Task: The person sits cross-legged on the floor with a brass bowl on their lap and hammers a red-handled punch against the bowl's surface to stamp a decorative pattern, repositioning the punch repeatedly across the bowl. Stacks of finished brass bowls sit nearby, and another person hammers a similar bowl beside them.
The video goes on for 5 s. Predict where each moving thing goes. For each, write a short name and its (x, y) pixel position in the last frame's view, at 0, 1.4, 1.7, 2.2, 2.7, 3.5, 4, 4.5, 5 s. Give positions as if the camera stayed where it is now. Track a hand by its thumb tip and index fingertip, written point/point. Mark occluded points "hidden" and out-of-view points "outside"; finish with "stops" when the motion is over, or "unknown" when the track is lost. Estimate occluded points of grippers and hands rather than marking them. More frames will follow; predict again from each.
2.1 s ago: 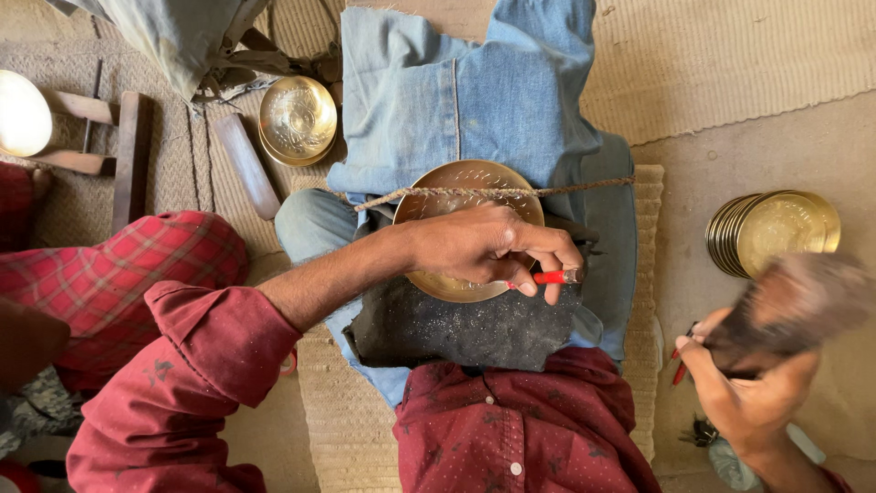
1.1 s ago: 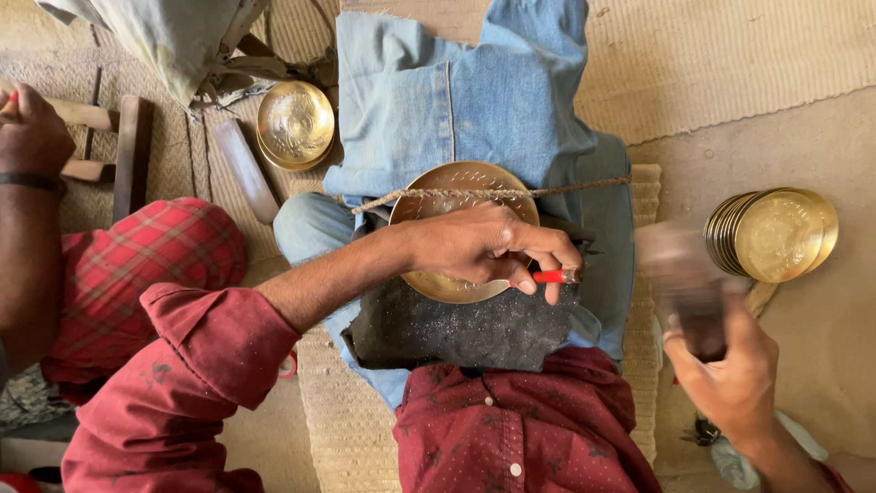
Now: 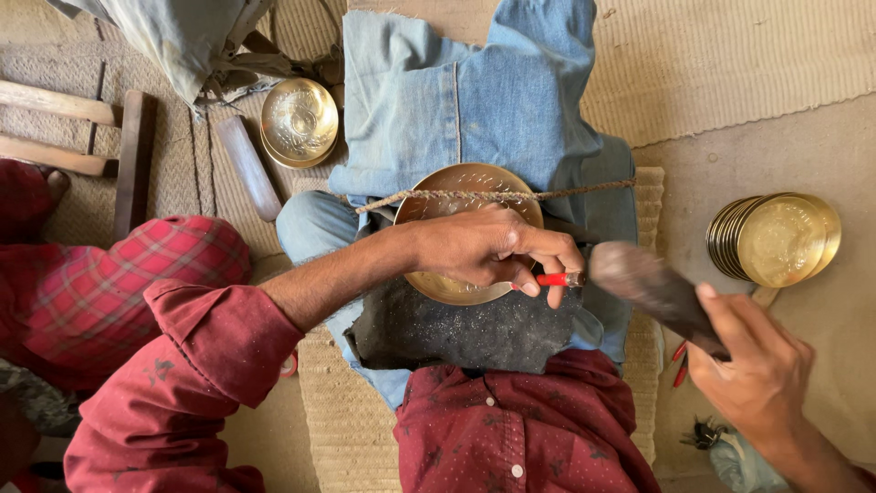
dark wooden mallet stick: (677, 304) (793, 169) (625, 231) (609, 217) (622, 176) (614, 199) (687, 106) (595, 210) (583, 182)
red-handled metal punch: (547, 279) (507, 243) (505, 241) (505, 241) (508, 241) (476, 242) (482, 246) stops
left hand: (526, 286)/(572, 283) (511, 263)/(505, 219) (511, 261)/(506, 219) (512, 261)/(502, 218) (514, 259)/(507, 215) (494, 257)/(473, 219) stops
right hand: (696, 336)/(711, 297) (687, 245)/(770, 161) (651, 262)/(634, 186) (652, 246)/(602, 175) (649, 250)/(640, 129) (636, 254)/(628, 157) (650, 206)/(699, 84) (653, 228)/(565, 181) (626, 226)/(554, 112)

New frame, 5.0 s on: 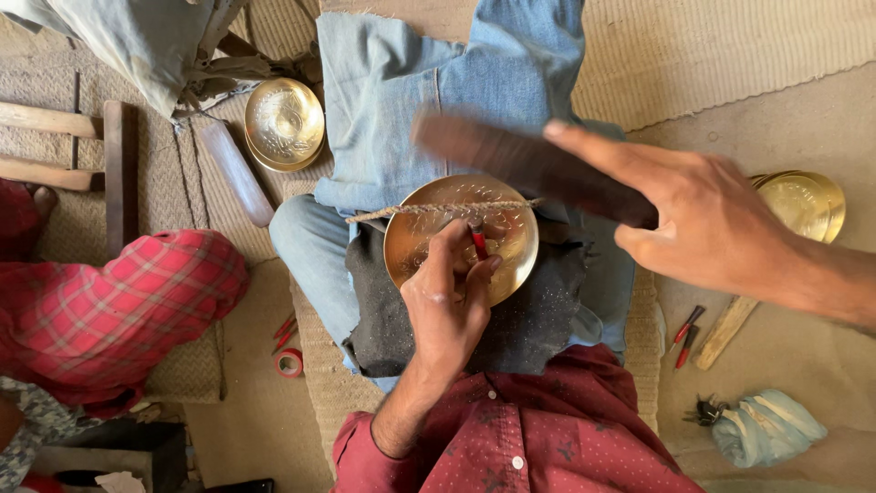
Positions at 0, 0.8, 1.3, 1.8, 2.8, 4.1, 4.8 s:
dark wooden mallet stick: (575, 181) (580, 164) (598, 184) (721, 158) (611, 160) (752, 110) (612, 166)
red-handled metal punch: (479, 244) (485, 241) (480, 238) (502, 238) stops
left hand: (490, 260)/(464, 223) (490, 258)/(471, 221) (498, 256)/(473, 216) (508, 258)/(497, 214) (510, 255)/(497, 212) stops
right hand: (621, 222)/(542, 112) (628, 223)/(570, 104) (619, 235)/(623, 156) (645, 225)/(706, 171) (661, 234)/(601, 147) (662, 209)/(711, 77) (655, 227)/(615, 116)

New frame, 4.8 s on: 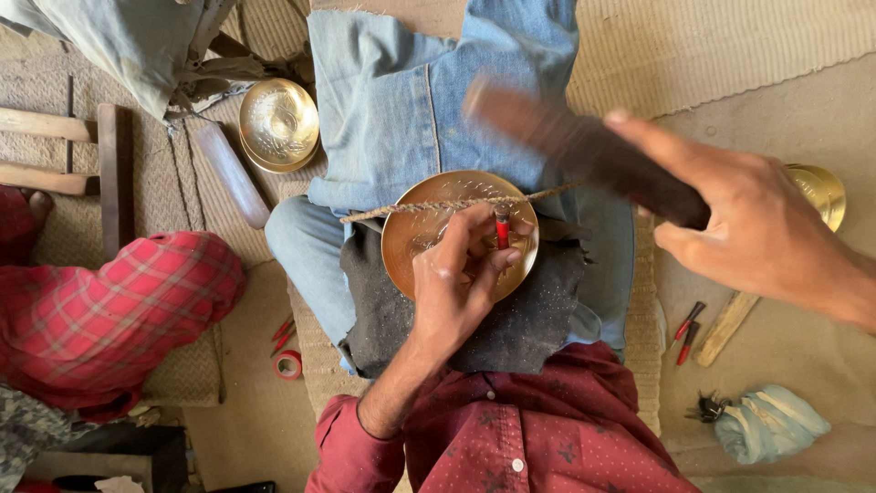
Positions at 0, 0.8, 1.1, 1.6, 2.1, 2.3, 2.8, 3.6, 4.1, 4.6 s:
dark wooden mallet stick: (609, 162) (617, 164) (601, 187) (642, 181) (594, 171) (595, 143) (596, 196) (574, 186) (583, 189) (651, 113)
red-handled metal punch: (502, 234) (504, 236) (454, 231) (473, 233) (475, 231) (476, 232) (477, 234) (478, 234) (455, 235) (466, 240)
left hand: (510, 249)/(494, 210) (511, 250)/(498, 212) (476, 241)/(452, 215) (487, 245)/(454, 203) (489, 243)/(459, 206) (489, 244)/(464, 205) (488, 243)/(466, 204) (486, 244)/(466, 215) (475, 244)/(451, 212) (476, 252)/(455, 213)
right hand: (654, 223)/(611, 112) (657, 224)/(617, 114) (623, 241)/(624, 152) (600, 243)/(643, 179) (629, 215)/(645, 122) (635, 221)/(599, 132) (661, 218)/(574, 158) (645, 215)/(578, 145) (656, 218)/(558, 151) (637, 196)/(716, 75)

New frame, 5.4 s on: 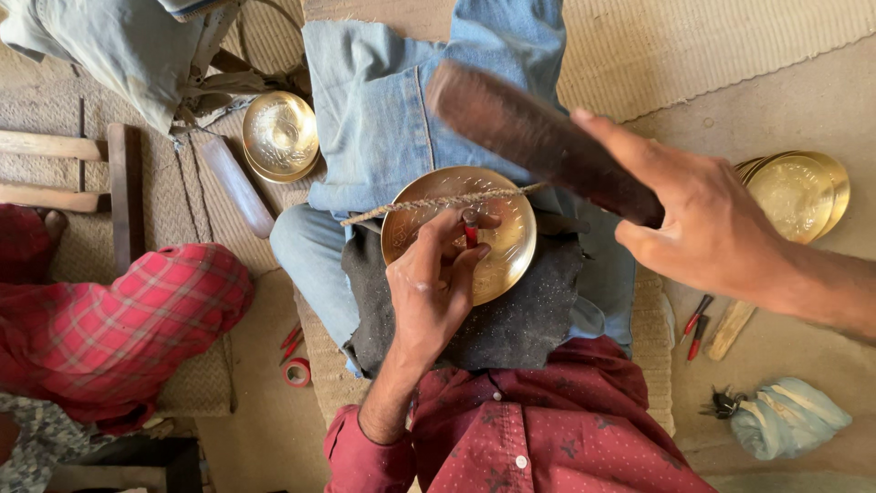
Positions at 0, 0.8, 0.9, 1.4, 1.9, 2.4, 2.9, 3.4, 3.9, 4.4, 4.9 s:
dark wooden mallet stick: (568, 157) (575, 178) (575, 183) (572, 191) (625, 98) (655, 88) (616, 181) (587, 145) (621, 180) (596, 170) (730, 224)
red-handled metal punch: (471, 234) (476, 233) (476, 233) (466, 236) (468, 221) (474, 221) (478, 229) (480, 222) (482, 226) (480, 261) (566, 417)
left hand: (477, 247)/(462, 208) (478, 248)/(471, 217) (477, 248)/(468, 215) (477, 239)/(460, 217) (480, 229)/(449, 201) (487, 228)/(460, 197) (489, 229)/(464, 205) (488, 231)/(465, 203) (490, 229)/(470, 196) (490, 266)/(493, 255) (561, 423)/(593, 432)
right hand: (630, 216)/(587, 106) (636, 211)/(573, 129) (636, 209)/(578, 141) (635, 222)/(565, 141) (626, 215)/(645, 78) (656, 187)/(657, 65) (682, 188)/(576, 151) (653, 208)/(611, 94) (662, 208)/(580, 129) (644, 190)/(630, 110) (620, 235)/(700, 193)

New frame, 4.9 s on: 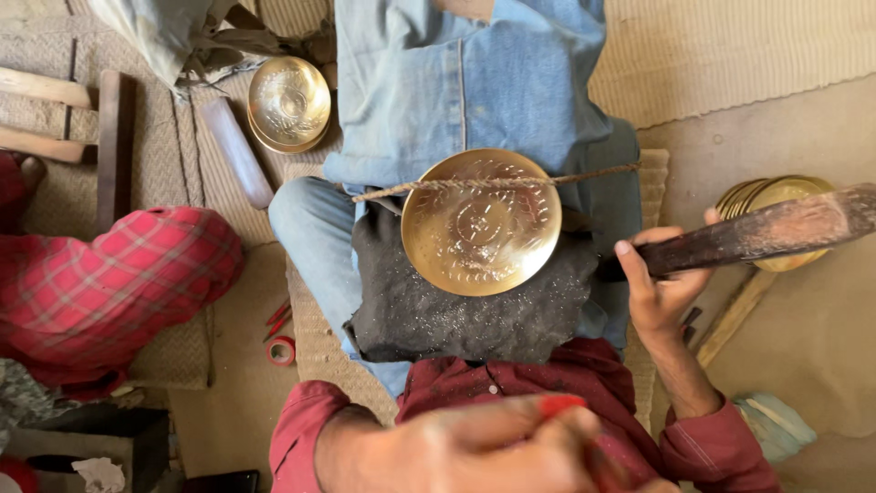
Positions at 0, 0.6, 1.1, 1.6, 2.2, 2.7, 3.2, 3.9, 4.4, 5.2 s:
dark wooden mallet stick: (732, 240) (622, 150) (563, 152) (562, 153) (581, 167) (637, 201) (589, 193) (551, 192) (556, 194) (561, 189)
red-handled metal punch: (568, 415) (373, 202) (393, 195) (398, 194) (378, 215) (441, 231) (445, 235) (448, 234) stops
left hand: (563, 420)/(595, 432) (375, 211)/(370, 180) (391, 209)/(392, 169) (392, 207)/(402, 171) (383, 215)/(374, 197) (452, 238)/(429, 212) (451, 242)/(431, 222) (453, 243)/(436, 231) (452, 244)/(440, 224) (450, 245)/(443, 226)
right hand: (623, 241)/(705, 207) (573, 227)/(600, 192) (553, 224)/(581, 174) (555, 231)/(582, 174) (559, 250)/(587, 213) (601, 262)/(635, 230) (597, 250)/(623, 155) (614, 215)/(544, 152) (627, 220)/(544, 144) (631, 222)/(554, 140)

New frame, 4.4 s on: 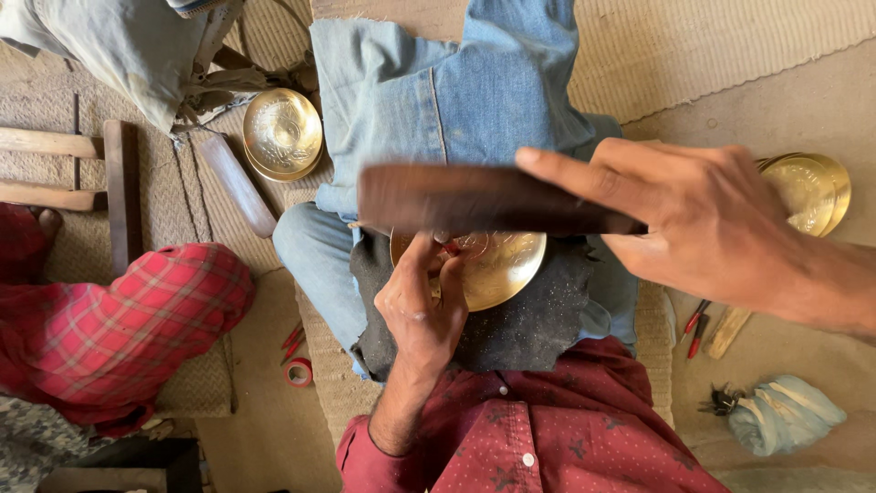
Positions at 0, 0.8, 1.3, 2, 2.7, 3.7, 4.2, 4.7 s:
dark wooden mallet stick: (547, 201) (552, 195) (574, 199) (559, 205) (572, 183) (581, 206) (553, 184) (550, 183)
red-handled metal punch: (449, 246) (453, 248) (452, 244) (456, 244) (456, 242) (461, 266) (465, 260) (466, 257)
left hand: (453, 256)/(439, 239) (451, 257)/(442, 240) (453, 255)/(437, 233) (459, 253)/(454, 234) (453, 253)/(450, 229) (474, 270)/(441, 249) stops
right hand: (621, 219)/(529, 156) (626, 221)/(538, 151) (631, 215)/(543, 172) (619, 215)/(559, 169) (615, 240)/(581, 138) (639, 210)/(535, 178) (614, 217)/(564, 135) (632, 223)/(542, 129)

